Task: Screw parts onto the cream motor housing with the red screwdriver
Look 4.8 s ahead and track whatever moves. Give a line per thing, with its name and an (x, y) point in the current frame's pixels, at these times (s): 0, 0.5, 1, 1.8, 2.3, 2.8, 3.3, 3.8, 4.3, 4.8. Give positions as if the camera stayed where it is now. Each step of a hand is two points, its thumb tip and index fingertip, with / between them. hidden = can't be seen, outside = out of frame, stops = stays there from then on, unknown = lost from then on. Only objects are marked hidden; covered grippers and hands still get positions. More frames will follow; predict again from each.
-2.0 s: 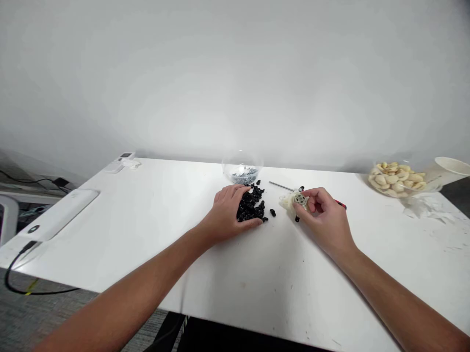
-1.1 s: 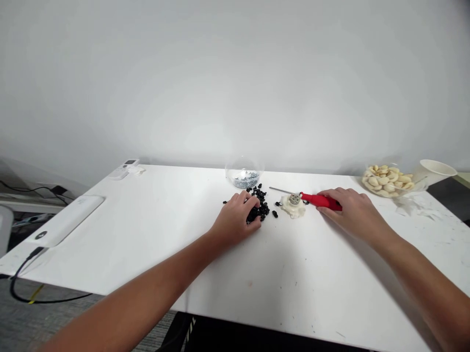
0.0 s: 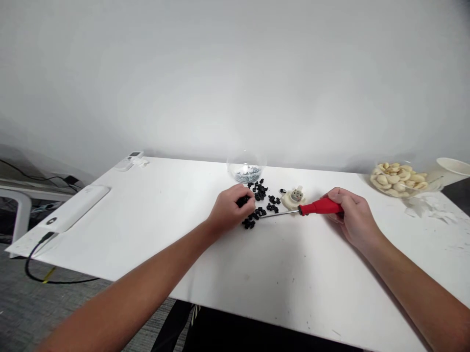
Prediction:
red-handled screwdriver: (311, 208) (282, 213) (282, 214) (284, 209) (300, 200) (320, 186) (314, 176) (296, 190) stops
handful of small black plastic parts: (242, 202) (239, 195) (248, 209) (245, 206) (245, 200) (249, 212) stops
left hand: (251, 201)/(253, 205) (242, 182)/(246, 190) (258, 211)/(259, 214) (257, 205)/(254, 209) (255, 200)/(254, 199) (249, 192)/(251, 188) (246, 189)/(251, 182) (244, 188)/(253, 190) stops
right hand: (326, 196)/(331, 205) (297, 205)/(284, 208) (297, 204)/(285, 207) (305, 198)/(290, 202) (322, 190)/(308, 197) (345, 181)/(328, 189) (330, 186)/(320, 179) (311, 202)/(307, 188) (304, 205)/(302, 188) (311, 200)/(308, 189)

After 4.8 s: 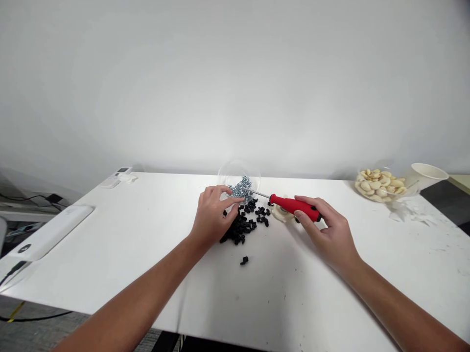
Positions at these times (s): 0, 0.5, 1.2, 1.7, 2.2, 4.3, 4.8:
red-handled screwdriver: (282, 202) (283, 190) (282, 187) (301, 181) (309, 187) stops
left hand: (236, 204)/(244, 201) (235, 200)/(232, 183) (236, 190)/(230, 164) (242, 195)/(236, 174) (247, 171)/(243, 172) (229, 180)/(227, 179) (226, 177)/(222, 169)
right hand: (297, 212)/(295, 200) (302, 196)/(296, 190) (294, 196)/(292, 183) (325, 183)/(313, 188) (330, 182)/(322, 182) (336, 184)/(330, 193) (333, 185)/(326, 192)

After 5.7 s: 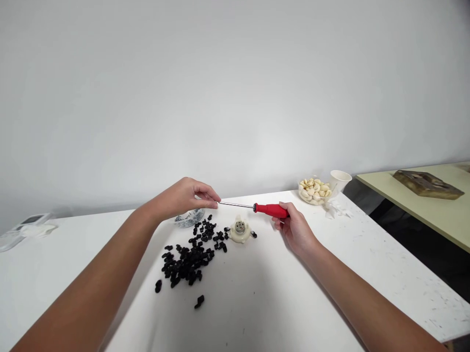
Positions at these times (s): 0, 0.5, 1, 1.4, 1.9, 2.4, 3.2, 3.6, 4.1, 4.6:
red-handled screwdriver: (263, 208) (263, 208) (263, 206) (266, 207) (268, 205) (268, 208) (272, 211) stops
small silver screw: (220, 203) (222, 202) (224, 198) (225, 200) (226, 200) (223, 205) (226, 212) (226, 217) (226, 222) (226, 222)
left hand: (218, 206)/(218, 204) (222, 205)/(221, 204) (223, 199)/(222, 201) (224, 201)/(224, 202) (227, 201)/(229, 197) (222, 219)/(227, 190) (212, 241)/(219, 229) (213, 243)/(210, 242) (204, 236)/(204, 236) (208, 226)/(215, 228)
right hand: (279, 203)/(278, 211) (279, 202)/(279, 211) (279, 198)/(272, 209) (282, 196)/(283, 218) (282, 200)/(283, 212) (284, 202)/(285, 214) (287, 205)/(291, 217) stops

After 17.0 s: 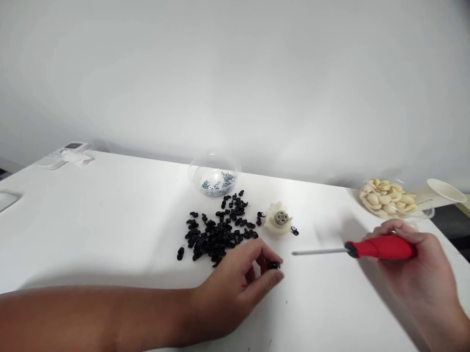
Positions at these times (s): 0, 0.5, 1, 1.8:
red-handled screwdriver: (363, 249) (304, 250) (312, 254) (312, 254)
small black plastic part: (273, 265) (280, 292) (289, 306) hidden
left hand: (280, 277)/(276, 271) (283, 304)/(288, 290) (288, 313)/(293, 284) outside/(307, 314)
right hand: (385, 230)/(382, 235) (325, 239)/(322, 245) outside/(364, 189) (255, 300)/(212, 270)

